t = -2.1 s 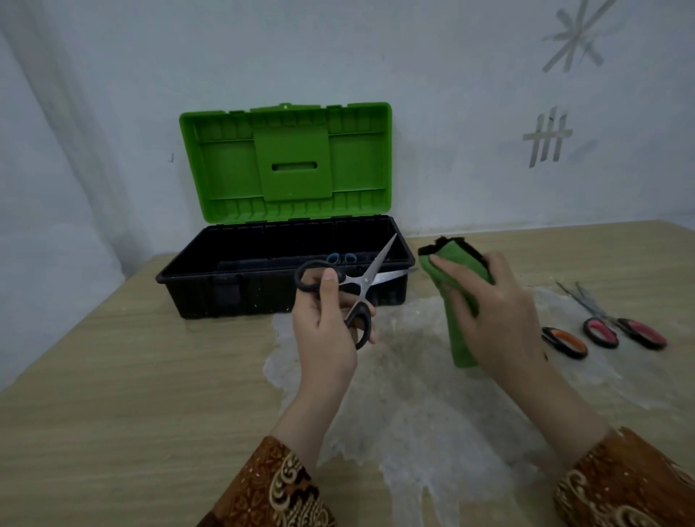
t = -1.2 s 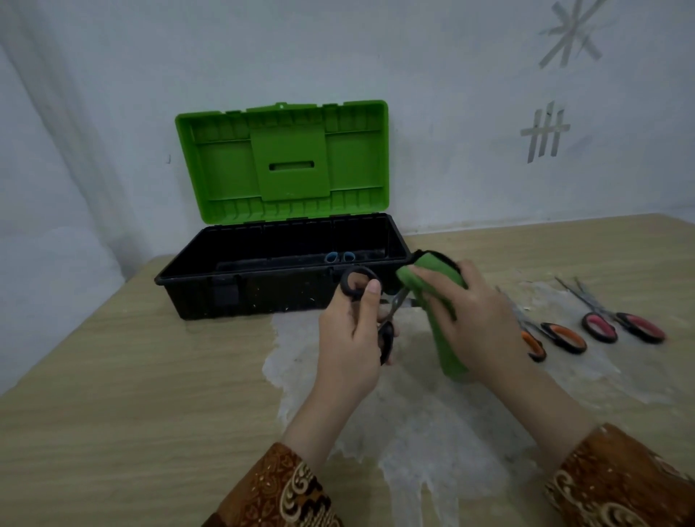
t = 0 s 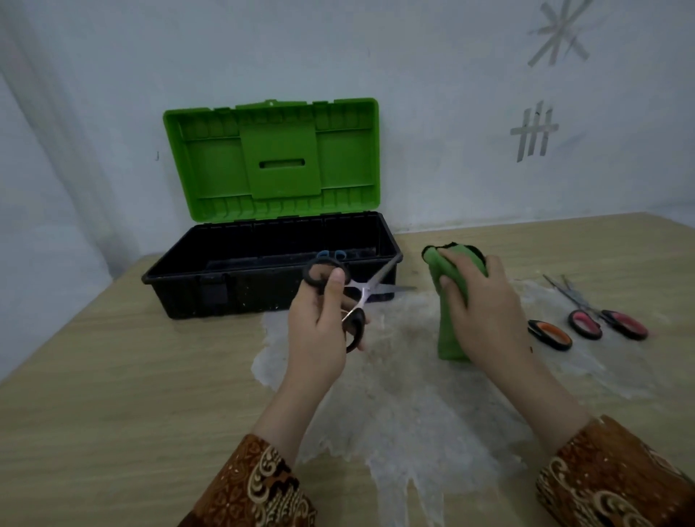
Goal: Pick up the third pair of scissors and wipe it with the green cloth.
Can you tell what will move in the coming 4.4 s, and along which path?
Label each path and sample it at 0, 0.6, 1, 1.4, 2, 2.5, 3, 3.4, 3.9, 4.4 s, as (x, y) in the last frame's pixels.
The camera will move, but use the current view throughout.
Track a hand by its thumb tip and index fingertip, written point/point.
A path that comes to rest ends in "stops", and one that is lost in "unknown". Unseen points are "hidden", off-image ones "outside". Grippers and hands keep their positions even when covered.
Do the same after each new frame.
black-handled scissors: (363, 290) (364, 294) (365, 289) (354, 285) (347, 299) (365, 284) (376, 300) (371, 300) (360, 299) (339, 284)
green cloth with black trim: (452, 293) (408, 316) (452, 308) (409, 286) (394, 296) (455, 286) (422, 294) (437, 284) (443, 285) (446, 280)
left hand: (336, 271)/(347, 284) (356, 279)/(365, 289) (335, 272)/(348, 286) (319, 268)/(334, 282) (329, 268)/(345, 282) (328, 265)/(343, 279) (378, 292)/(385, 296) (340, 274)/(353, 291) (330, 270)/(339, 286) (304, 257)/(318, 270)
right hand: (447, 272)/(444, 245) (399, 315)/(391, 287) (451, 302)/(434, 280) (410, 294)/(385, 262) (395, 298)/(366, 269) (457, 272)/(446, 240) (417, 296)/(398, 275) (429, 276)/(410, 244) (433, 278)/(418, 251) (444, 274)/(422, 252)

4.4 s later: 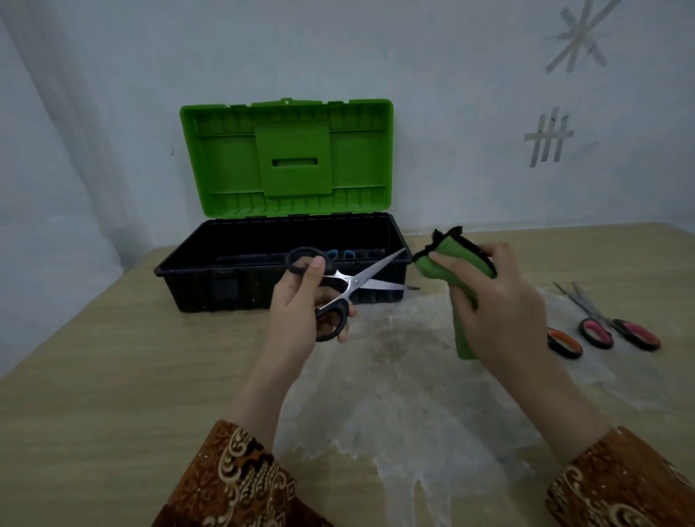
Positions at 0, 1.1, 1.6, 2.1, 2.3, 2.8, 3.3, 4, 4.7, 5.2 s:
black-handled scissors: (352, 283) (381, 278) (395, 266) (346, 280) (362, 291) (398, 314) (391, 307) (365, 305) (388, 309) (405, 315)
green cloth with black trim: (458, 283) (451, 342) (444, 353) (438, 347) (436, 308) (470, 301) (433, 306) (406, 317) (430, 313) (463, 295)
left hand: (318, 255)/(331, 269) (374, 288)/(358, 298) (395, 292)/(389, 271) (309, 273)/(333, 275) (331, 280)/(349, 285) (382, 287)/(395, 303) (374, 285)/(381, 293) (354, 278)/(366, 285) (372, 285)/(384, 296) (400, 294)/(406, 303)
right hand: (456, 277)/(436, 254) (420, 295)/(427, 304) (417, 299)/(425, 318) (410, 293)/(409, 299) (419, 286)/(415, 259) (459, 283)/(456, 263) (424, 298)/(407, 278) (393, 311)/(373, 294) (420, 303)/(401, 282) (457, 292)/(439, 274)

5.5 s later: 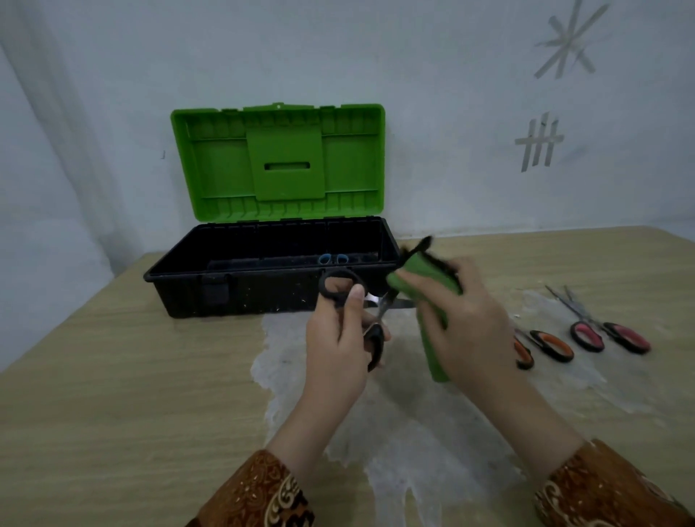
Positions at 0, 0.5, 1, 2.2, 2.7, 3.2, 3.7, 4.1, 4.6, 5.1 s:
black-handled scissors: (379, 305) (361, 295) (356, 288) (381, 299) (370, 295) (367, 291) (401, 309) (345, 284) (359, 299) (352, 281)
green cloth with black trim: (427, 302) (414, 308) (406, 315) (419, 308) (467, 282) (430, 305) (475, 294) (407, 307) (403, 304) (453, 291)
left hand: (355, 285)/(366, 296) (329, 280)/(342, 292) (324, 273)/(339, 285) (389, 301)/(387, 288) (340, 278)/(352, 290) (341, 274)/(353, 288) (384, 291)/(392, 303) (310, 269)/(327, 283) (330, 279)/(345, 290) (319, 267)/(334, 282)
right hand: (421, 291)/(403, 268) (409, 301)/(391, 277) (400, 304)/(379, 286) (410, 310)/(395, 286) (463, 270)/(453, 241) (423, 299)/(410, 277) (471, 269)/(468, 250) (400, 304)/(388, 272) (393, 304)/(385, 268) (443, 286)/(445, 252)

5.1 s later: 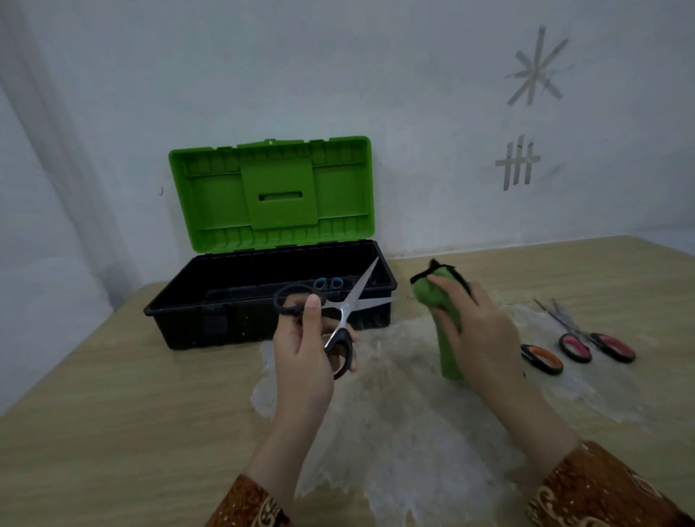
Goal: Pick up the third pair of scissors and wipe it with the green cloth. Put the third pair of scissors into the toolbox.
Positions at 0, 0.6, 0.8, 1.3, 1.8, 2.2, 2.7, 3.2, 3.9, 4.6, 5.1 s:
black-handled scissors: (344, 308) (396, 345) (404, 344) (384, 330) (363, 310) (374, 321) (366, 319) (354, 330) (330, 316) (360, 302) (298, 248)
green cloth with black trim: (442, 311) (424, 339) (460, 329) (455, 322) (451, 347) (434, 366) (407, 338) (392, 341) (450, 368) (452, 393) (452, 393)
left hand: (312, 296)/(327, 309) (394, 356)/(392, 336) (400, 362)/(400, 341) (371, 319)/(375, 328) (334, 297)/(346, 309) (353, 308)/(365, 321) (339, 302)/(356, 316) (329, 305)/(349, 321) (294, 315)/(311, 313) (337, 317)/(343, 304) (270, 279)/(271, 292)
right hand: (432, 307)/(432, 274) (411, 307)/(405, 298) (462, 286)/(460, 284) (458, 287)/(454, 270) (441, 304)/(441, 302) (408, 315)/(399, 332) (390, 315)/(395, 280) (384, 328)/(370, 299) (429, 318)/(421, 308) (359, 331)/(347, 328) (304, 266)/(305, 260)

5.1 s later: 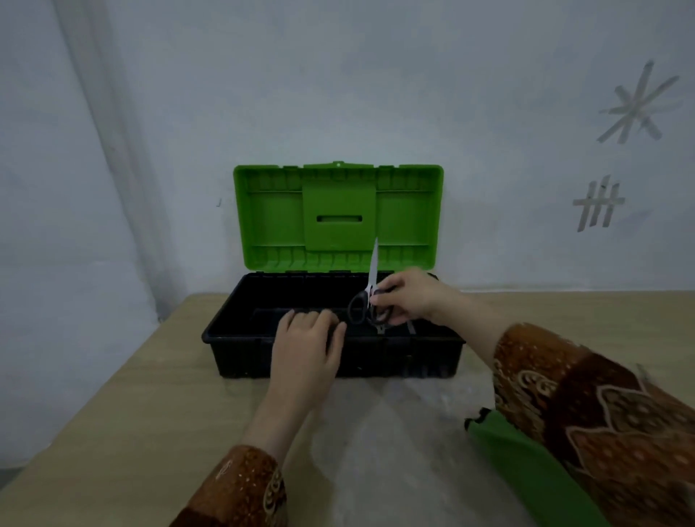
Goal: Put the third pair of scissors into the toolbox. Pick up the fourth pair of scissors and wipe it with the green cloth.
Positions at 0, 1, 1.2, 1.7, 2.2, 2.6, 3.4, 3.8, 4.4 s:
black-handled scissors: (371, 289) (360, 322) (361, 327) hidden hidden hidden hidden hidden hidden
orange-handled scissors: (599, 425) (599, 425) (599, 425) (599, 425) (599, 425) (599, 425) (575, 393) (492, 345) (411, 370)
left hand: (338, 320)/(334, 331) (337, 331)/(330, 344) (340, 329)/(337, 338) (336, 336)/(316, 346) (335, 336)/(316, 347) (381, 322)/(375, 321) (614, 423)/(597, 424) (505, 374)/(507, 366) (378, 368)/(405, 371)
right hand: (369, 304)/(372, 299) (367, 324)/(377, 320) (435, 312)/(438, 316) (339, 338)/(354, 329) (343, 335)/(342, 333) (456, 313)/(464, 312) (631, 416)/(642, 420) (544, 392)/(550, 387) (510, 431)/(514, 408)

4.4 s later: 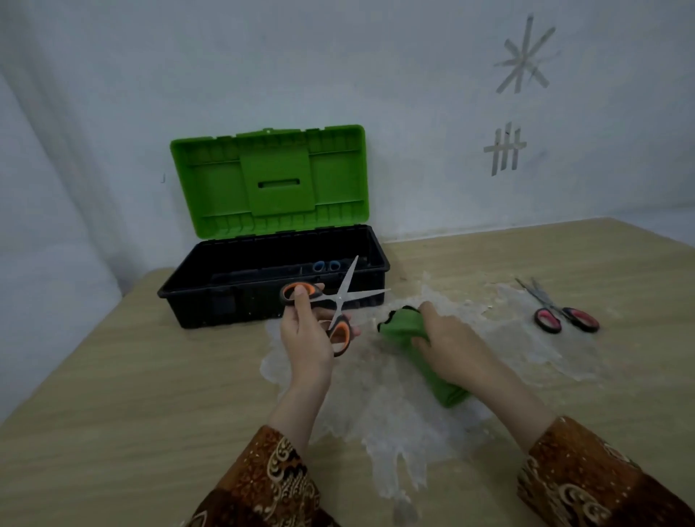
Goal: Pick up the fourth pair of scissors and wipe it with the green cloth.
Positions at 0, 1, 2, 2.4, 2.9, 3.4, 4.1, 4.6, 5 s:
green cloth with black trim: (421, 352) (391, 319) (384, 314) (367, 327) (394, 310) (375, 327) (392, 318) (398, 318) (416, 303)
orange-handled scissors: (340, 298) (348, 305) (336, 299) (337, 314) (344, 307) (342, 315) (360, 316) stops
left hand: (297, 288)/(323, 290) (308, 293)/(336, 298) (293, 287)/(320, 293) (311, 288)/(336, 297) (306, 285)/(333, 296) (320, 288)/(342, 302) (328, 294)/(348, 307) (332, 288)/(352, 303) (328, 291)/(346, 306)
right hand: (413, 328)/(417, 313) (378, 308)/(376, 288) (373, 313)/(364, 290) (362, 325)/(337, 308) (390, 305)/(368, 292) (370, 315)/(350, 299) (385, 302)/(372, 284) (386, 304)/(375, 285) (406, 288)/(397, 267)

